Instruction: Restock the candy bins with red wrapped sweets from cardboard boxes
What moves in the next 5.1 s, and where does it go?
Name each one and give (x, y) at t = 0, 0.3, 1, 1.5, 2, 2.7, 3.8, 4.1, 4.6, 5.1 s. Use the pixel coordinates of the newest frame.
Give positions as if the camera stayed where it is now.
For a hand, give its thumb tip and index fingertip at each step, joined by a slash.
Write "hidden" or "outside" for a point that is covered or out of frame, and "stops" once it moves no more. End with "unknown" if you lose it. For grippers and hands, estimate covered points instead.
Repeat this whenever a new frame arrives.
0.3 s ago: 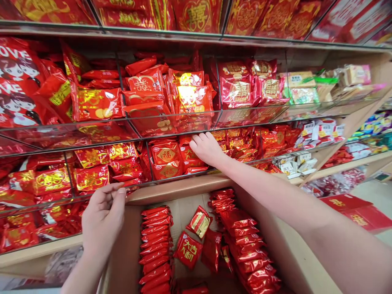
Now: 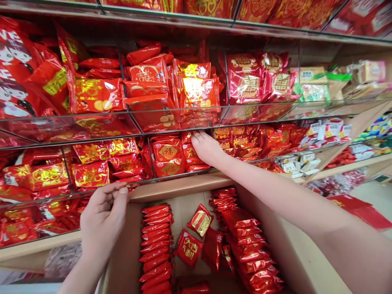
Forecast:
red sweet packet with gold 大吉大利 lettering: (195, 287) (195, 287) (195, 287) (195, 287) (195, 287) (195, 287) (195, 287) outside (188, 252) (197, 229)
right hand: (195, 144)/(193, 139) (193, 147)/(191, 134) (197, 147)/(192, 137) (197, 139)/(196, 137) (201, 137)/(199, 138) (200, 141)/(198, 141) (190, 233)/(192, 234) outside/(202, 292) (194, 243)/(181, 243) (208, 205)/(213, 219)

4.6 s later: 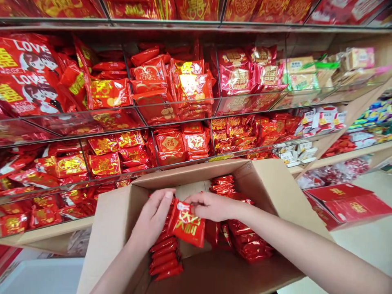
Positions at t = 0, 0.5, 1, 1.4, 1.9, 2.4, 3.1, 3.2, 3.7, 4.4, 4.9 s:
red sweet packet with gold 大吉大利 lettering: (188, 224) (198, 205) (202, 196) (199, 187) (192, 173) (199, 139) stops
red sweet packet with gold 福 diamond: (201, 204) (201, 204) (201, 204) (201, 204) (201, 204) (201, 204) (201, 204) (201, 204) (201, 204) (204, 201) (188, 200)
left hand: (170, 194)/(173, 193) (183, 196)/(183, 206) (184, 187)/(186, 197) (182, 181)/(182, 191) (174, 168)/(178, 173) (166, 161)/(165, 161) (135, 172)/(132, 170) (134, 173)/(131, 171) (134, 173)/(131, 170) (137, 175)/(135, 169) (158, 185)/(154, 174)
right hand: (192, 215)/(182, 216) (204, 185)/(208, 197) (211, 172)/(215, 186) (210, 175)/(209, 181) (201, 193)/(202, 180) (202, 153)/(201, 153) (195, 131)/(194, 132) (196, 130)/(194, 132) (201, 137)/(197, 135) (193, 209)/(190, 207) (195, 204)/(192, 207)

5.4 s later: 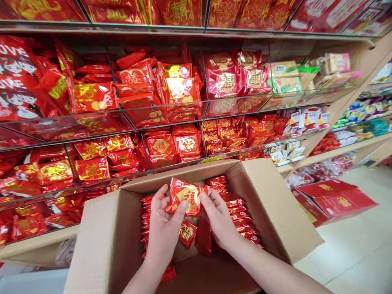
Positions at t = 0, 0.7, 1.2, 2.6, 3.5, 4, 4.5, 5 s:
red sweet packet with gold 福 diamond: (186, 198) (186, 210) (173, 204) (161, 150) stops
red sweet packet with gold 大吉大利 lettering: (187, 234) (187, 234) (187, 234) (187, 234) (187, 234) (187, 234) (187, 234) (180, 237)
left hand: (185, 200)/(168, 187) (166, 194)/(173, 204) (150, 191)/(155, 201) (134, 177)/(136, 174) (152, 161)/(153, 161) (155, 163)/(153, 151) (156, 163)/(150, 149) (154, 163)/(146, 149)
right hand: (206, 193)/(200, 197) (203, 191)/(203, 207) (185, 194)/(183, 193) (171, 143)/(171, 135) (172, 150)/(171, 146) (170, 151)/(169, 146) (180, 224)/(177, 220) (184, 254)/(186, 226)

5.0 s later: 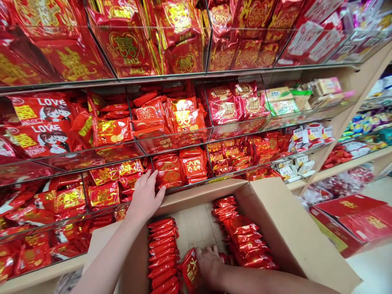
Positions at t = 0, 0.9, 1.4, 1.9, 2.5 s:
red sweet packet with gold 大吉大利 lettering: (191, 270) (191, 228) (199, 245) (190, 233) (191, 231)
left hand: (164, 185)/(156, 171) (161, 183)/(155, 171) (187, 218)/(182, 203) (178, 217)/(173, 214) (172, 217)/(175, 225)
right hand: (197, 293)/(197, 255) (195, 224)/(204, 222) (198, 222)/(206, 224) (191, 233)/(194, 226) (197, 211)/(198, 219)

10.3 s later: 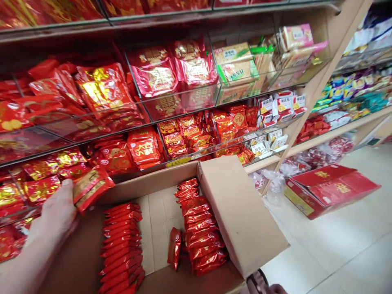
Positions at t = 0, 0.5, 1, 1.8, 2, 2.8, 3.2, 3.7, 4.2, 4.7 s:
red sweet packet with gold 福 diamond: hidden (138, 227) (106, 238) (128, 213) (133, 182) (111, 167) (111, 167) (103, 171) stops
red sweet packet with gold emblem: (175, 248) (175, 248) (175, 248) (175, 248) (175, 248) (175, 248) (175, 248) (175, 248) (165, 250) (139, 234)

